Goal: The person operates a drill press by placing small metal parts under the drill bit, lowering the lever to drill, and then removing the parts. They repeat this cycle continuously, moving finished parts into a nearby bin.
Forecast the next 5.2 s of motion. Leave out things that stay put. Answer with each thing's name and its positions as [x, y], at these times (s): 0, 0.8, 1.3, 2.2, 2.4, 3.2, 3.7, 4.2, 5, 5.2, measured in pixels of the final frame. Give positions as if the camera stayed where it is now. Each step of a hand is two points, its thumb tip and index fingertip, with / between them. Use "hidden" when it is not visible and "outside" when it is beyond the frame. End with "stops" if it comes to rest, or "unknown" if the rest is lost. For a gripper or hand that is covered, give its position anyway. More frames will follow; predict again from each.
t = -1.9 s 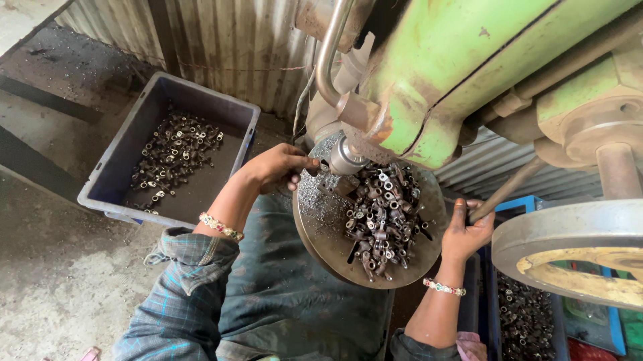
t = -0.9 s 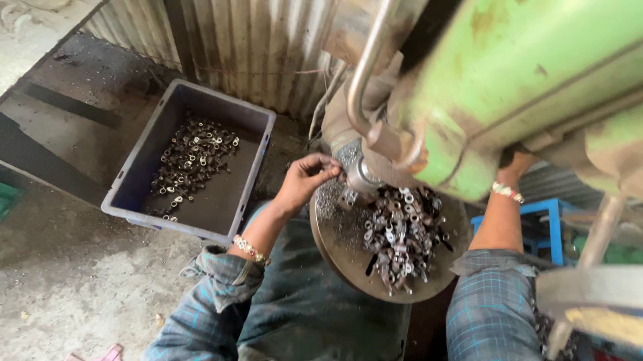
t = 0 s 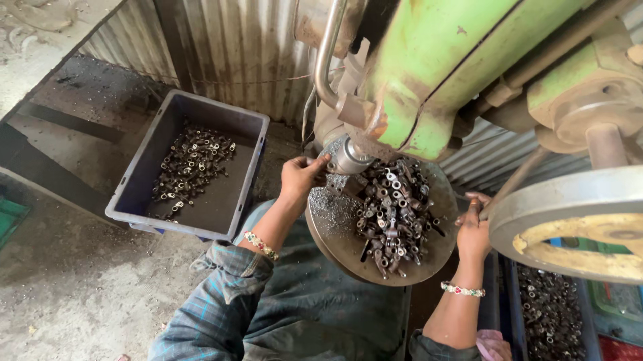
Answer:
drill press feed lever: [514, 182] [512, 170] [511, 179] [510, 177] [509, 182] [506, 156] [510, 176] [525, 165] [517, 131] [510, 168]
small dark metal part: hidden hidden [329, 217] [321, 172] [323, 168] [329, 169] [323, 165] [322, 164] [335, 158] [324, 168]
left hand: [326, 156]/[321, 168] [313, 150]/[311, 163] [334, 215]/[332, 211] [322, 180]/[317, 166] [324, 174]/[318, 164] [324, 166]/[328, 165] [315, 159]/[317, 159] [321, 156]/[316, 170] [335, 150]/[338, 157] [315, 152]/[316, 153]
right hand: [475, 199]/[471, 195] [473, 175]/[468, 172] [462, 194]/[478, 195] [462, 194]/[477, 194] [462, 195]/[477, 195] [479, 135]/[489, 137] [470, 187]/[471, 179] [466, 216]/[472, 203] [487, 122]/[483, 121] [472, 180]/[466, 176]

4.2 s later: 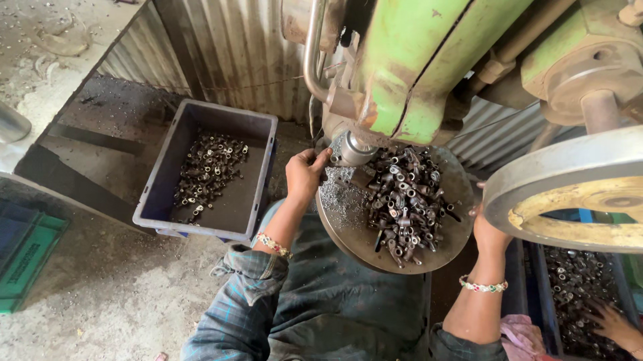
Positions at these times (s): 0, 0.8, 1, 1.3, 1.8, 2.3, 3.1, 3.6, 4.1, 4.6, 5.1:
drill press feed lever: [543, 142] [531, 108] [527, 146] [547, 142] [502, 196] [534, 163] [538, 163] [543, 155] [548, 147] [539, 166] [543, 175]
small dark metal part: [331, 158] [344, 152] [333, 162] [195, 152] hidden hidden hidden hidden hidden hidden hidden
small dark metal part: hidden hidden hidden hidden hidden [327, 186] [336, 160] [339, 158] [328, 163] stops
left hand: [330, 150]/[326, 165] [344, 143]/[347, 150] [324, 147]/[325, 148] [288, 171]/[299, 174] [379, 233]/[386, 217] [338, 191]/[334, 176] [337, 156]/[343, 153] [339, 159]/[342, 155] [323, 150]/[316, 160] [326, 151]/[319, 157] [325, 156]/[325, 166]
right hand: [484, 200]/[489, 186] [499, 101]/[495, 100] [487, 163]/[481, 159] [475, 199]/[492, 188] [476, 189]/[488, 184] [481, 187]/[495, 184] [486, 178]/[493, 177] [503, 94]/[509, 81] [491, 195]/[492, 191] stops

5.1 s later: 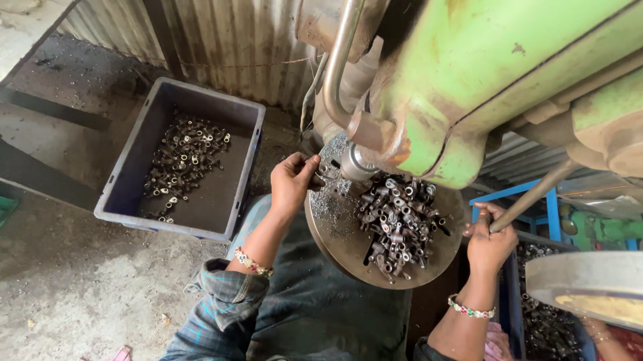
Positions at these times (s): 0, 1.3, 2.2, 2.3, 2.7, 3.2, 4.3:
drill press feed lever: [532, 196] hidden [521, 185] [520, 183] [525, 164] [527, 173] [520, 184]
small dark metal part: [325, 172] [339, 161] [187, 143] hidden hidden hidden hidden
left hand: [316, 158]/[315, 168] [340, 158]/[340, 166] [245, 163]/[262, 167] [312, 207]/[317, 210] [398, 213]/[413, 181] [373, 224]/[379, 209] [325, 182]/[318, 165]
right hand: [483, 210]/[478, 205] [487, 121]/[487, 123] [466, 204]/[483, 205] [464, 201]/[480, 203] [483, 215]/[481, 198] [469, 195]/[483, 195] [469, 200]/[486, 199]

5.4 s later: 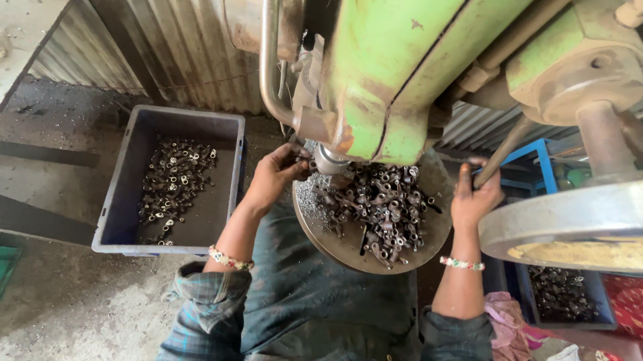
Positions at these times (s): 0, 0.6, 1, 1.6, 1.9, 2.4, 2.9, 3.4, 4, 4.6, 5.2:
drill press feed lever: [502, 152] [484, 119] [504, 156] [504, 154] [506, 153] [510, 151] [501, 143] [502, 140] [503, 150] [507, 145] [510, 140]
small dark metal part: [306, 160] [313, 165] [306, 168] [313, 166] [318, 168] [280, 159] hidden hidden hidden hidden hidden
small dark metal part: hidden hidden hidden hidden hidden hidden hidden [297, 174] [314, 164] [316, 165] [310, 161]
left hand: [305, 163]/[310, 158] [305, 166]/[306, 162] [293, 152]/[292, 164] [309, 155]/[307, 167] [316, 156]/[312, 168] [255, 158]/[261, 160] [331, 201]/[326, 187] [306, 181]/[295, 170] [310, 164]/[314, 157] [312, 162]/[312, 162] [301, 152]/[292, 162]
right hand: [462, 165]/[472, 161] [465, 116]/[463, 105] [465, 180]/[464, 177] [466, 173]/[461, 171] [472, 104]/[465, 100] [463, 172]/[460, 165] [457, 167]/[473, 159] [456, 166]/[473, 160] [458, 168]/[478, 162] [469, 86]/[470, 87] [467, 174]/[469, 172]

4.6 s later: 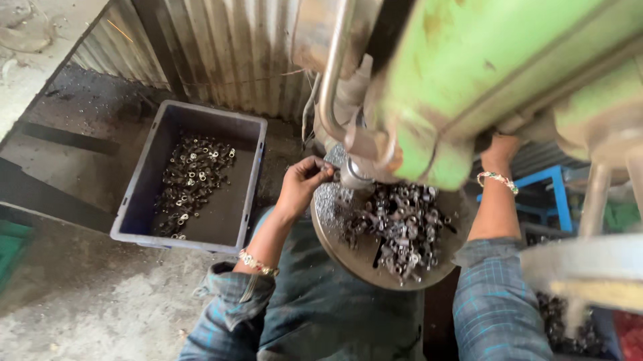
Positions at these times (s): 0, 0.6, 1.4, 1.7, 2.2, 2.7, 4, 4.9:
drill press feed lever: [528, 171] [532, 166] [534, 174] [535, 178] [508, 186] [528, 169] [533, 165] [524, 148]
small dark metal part: [335, 174] [330, 169] [342, 166] [299, 157] hidden hidden hidden hidden
small dark metal part: hidden hidden hidden hidden hidden [328, 196] [333, 169] [337, 175]
left hand: [331, 171]/[332, 171] [322, 160]/[312, 169] [342, 156]/[345, 163] [276, 154]/[288, 161] [362, 221]/[368, 203] [329, 196]/[325, 192] [322, 167]/[320, 164] [334, 163]/[328, 174]
right hand: [493, 109]/[494, 110] [485, 197]/[487, 195] [495, 111]/[490, 104] [480, 197]/[479, 189] [473, 189]/[491, 186] [473, 191]/[491, 185] [490, 176]/[487, 173] [488, 145]/[484, 140]

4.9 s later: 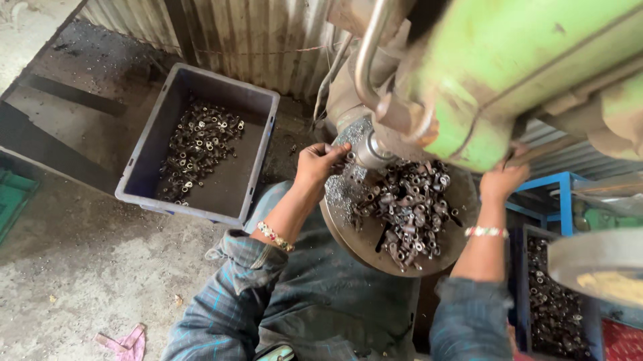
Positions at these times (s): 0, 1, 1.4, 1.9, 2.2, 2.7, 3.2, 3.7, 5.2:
drill press feed lever: [543, 149] [532, 181] [526, 187] [542, 176] [542, 179] [541, 180] [541, 179] [541, 178] [541, 158]
small dark metal part: hidden hidden hidden [322, 157] [344, 152] [346, 156] [346, 154] [341, 151] [338, 162]
left hand: [346, 145]/[338, 156] [368, 206]/[371, 187] [358, 192]/[360, 182] [329, 153]/[326, 146] [334, 156]/[331, 150] [339, 153]/[343, 150] [341, 154]/[342, 147] [331, 140]/[327, 150] [331, 139]/[330, 149]
right hand: [505, 143]/[502, 137] [495, 191]/[491, 189] [494, 192]/[491, 189] [492, 195]/[491, 195] [491, 197]/[490, 196] [493, 188]/[488, 185] [515, 104]/[512, 103] [490, 201]/[493, 196] [495, 159]/[493, 156]

